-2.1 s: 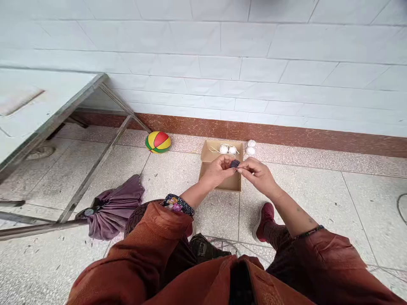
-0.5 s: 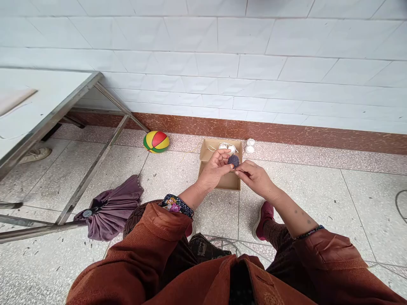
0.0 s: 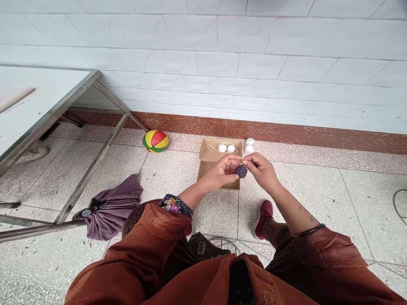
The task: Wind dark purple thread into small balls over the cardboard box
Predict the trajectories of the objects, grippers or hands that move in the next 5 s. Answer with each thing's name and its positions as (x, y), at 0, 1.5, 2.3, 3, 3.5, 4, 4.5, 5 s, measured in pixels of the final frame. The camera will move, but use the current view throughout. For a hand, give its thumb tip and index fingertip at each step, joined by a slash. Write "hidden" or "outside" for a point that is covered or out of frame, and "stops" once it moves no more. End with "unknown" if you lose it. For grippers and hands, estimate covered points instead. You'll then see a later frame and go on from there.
dark purple thread ball: (241, 170) (231, 161) (235, 164) (237, 172) (235, 167) (232, 163) (237, 171) (238, 172)
left hand: (240, 178)/(241, 160) (232, 165)/(231, 159) (234, 166)/(237, 158) (239, 178)/(236, 160) (236, 174)/(238, 160) (234, 168)/(234, 158) (239, 176)/(238, 167) (240, 177)/(238, 168)
right hand: (244, 161)/(243, 164) (236, 171)/(236, 173) (240, 164)/(240, 167) (238, 168)/(236, 171) (242, 164)/(241, 166) (236, 174)/(235, 176) (239, 166)/(240, 169) (241, 163)/(242, 165)

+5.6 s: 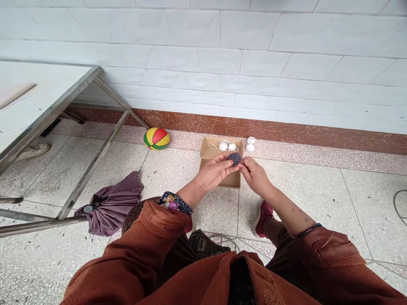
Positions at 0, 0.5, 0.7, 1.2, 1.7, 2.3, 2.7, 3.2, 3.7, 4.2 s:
dark purple thread ball: (234, 158) (236, 169) (241, 173) (234, 164) (233, 195) (225, 222) (228, 242) (225, 230) (229, 255) (229, 233)
left hand: (233, 162)/(236, 155) (241, 175)/(238, 169) (241, 176)/(240, 168) (233, 169)/(233, 159) (236, 200)/(235, 191) (225, 228)/(225, 211) (230, 256)/(229, 232) (228, 240)/(224, 219) (233, 270)/(229, 241) (234, 245)/(222, 223)
right hand: (240, 166)/(237, 168) (240, 168)/(239, 171) (243, 163)/(243, 165) (239, 170)/(240, 173) (237, 188)/(237, 189) (230, 229)/(228, 230) (231, 240)/(228, 240) (224, 249)/(221, 245) (230, 226)/(231, 228) (229, 269)/(224, 266)

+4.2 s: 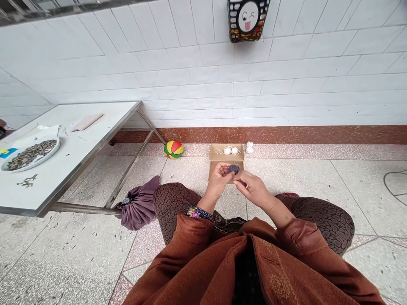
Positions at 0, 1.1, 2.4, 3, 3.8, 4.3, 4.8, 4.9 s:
dark purple thread ball: (233, 169) (237, 177) (231, 180) (233, 179) (231, 179) (235, 183) (230, 179) (229, 180)
left hand: (236, 173)/(229, 166) (236, 180)/(236, 167) (236, 185)/(230, 170) (234, 182)/(229, 169) (232, 182)/(227, 169) (237, 189)/(233, 172) (232, 184)/(227, 171) (235, 186)/(232, 177)
right hand: (235, 183)/(232, 186) (240, 176)/(239, 180) (237, 183)/(234, 184) (236, 187)/(237, 192) (235, 188)/(237, 193) (235, 174)/(235, 178) (233, 189)/(233, 192) (233, 184)/(233, 188)

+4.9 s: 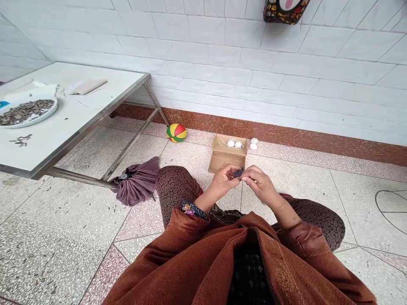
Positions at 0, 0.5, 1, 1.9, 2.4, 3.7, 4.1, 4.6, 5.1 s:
dark purple thread ball: (237, 174) (242, 177) (241, 173) (245, 179) (238, 173) (245, 180) (234, 173) (240, 163) (240, 162)
left hand: (243, 180)/(240, 171) (245, 180)/(245, 173) (243, 176)/(243, 169) (247, 184)/(248, 170) (240, 176)/(239, 168) (245, 188)/(241, 170) (237, 179)/(230, 168) (240, 169)/(235, 152) (243, 170)/(239, 153)
right hand: (242, 179)/(241, 182) (248, 171)/(248, 176) (244, 174)/(245, 180) (246, 174)/(245, 179) (241, 182)/(241, 185) (247, 173)/(245, 176) (236, 188)/(236, 191) (242, 162)/(241, 166) (243, 169)/(242, 172)

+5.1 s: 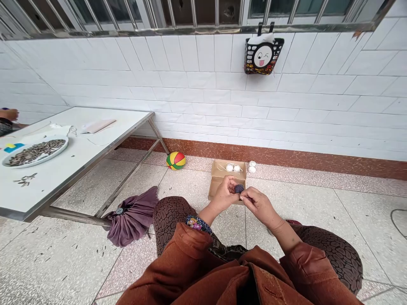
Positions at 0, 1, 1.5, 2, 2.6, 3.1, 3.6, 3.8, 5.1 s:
dark purple thread ball: (239, 189) (235, 192) (239, 194) (244, 204) (237, 196) (245, 202) (241, 204) (246, 206) (237, 199)
left hand: (243, 197)/(237, 180) (239, 200)/(232, 185) (241, 201)/(233, 185) (247, 212)/(241, 193) (240, 203)/(232, 187) (246, 211)/(239, 192) (246, 213)/(240, 195) (247, 215)/(242, 197) (240, 208)/(232, 192)
right hand: (242, 197)/(241, 200) (239, 203)/(237, 206) (242, 200)/(243, 206) (246, 192)/(244, 195) (239, 215)/(239, 219) (247, 196)/(247, 201) (243, 204)/(243, 208) (246, 195)/(246, 199) (240, 217)/(239, 222)

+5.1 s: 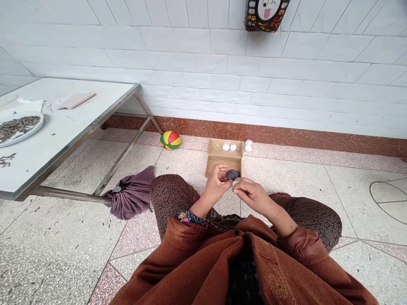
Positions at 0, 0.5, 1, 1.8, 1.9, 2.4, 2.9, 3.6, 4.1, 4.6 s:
dark purple thread ball: (232, 175) (237, 178) (233, 177) (239, 181) (240, 181) (236, 176) (233, 178) (239, 184) (240, 187) (238, 180)
left hand: (235, 183)/(227, 168) (238, 186)/(234, 173) (239, 185)/(234, 175) (243, 185)/(242, 175) (243, 184)/(243, 175) (237, 179)/(234, 174) (237, 179)/(231, 177) (240, 182)/(239, 182) (244, 190)/(245, 184) (240, 186)/(235, 178)
right hand: (234, 191)/(234, 195) (241, 176)/(240, 180) (237, 187)/(235, 189) (245, 176)/(244, 178) (246, 176)/(244, 178) (242, 180)/(242, 183) (238, 189)/(232, 189) (241, 184)/(239, 185) stops

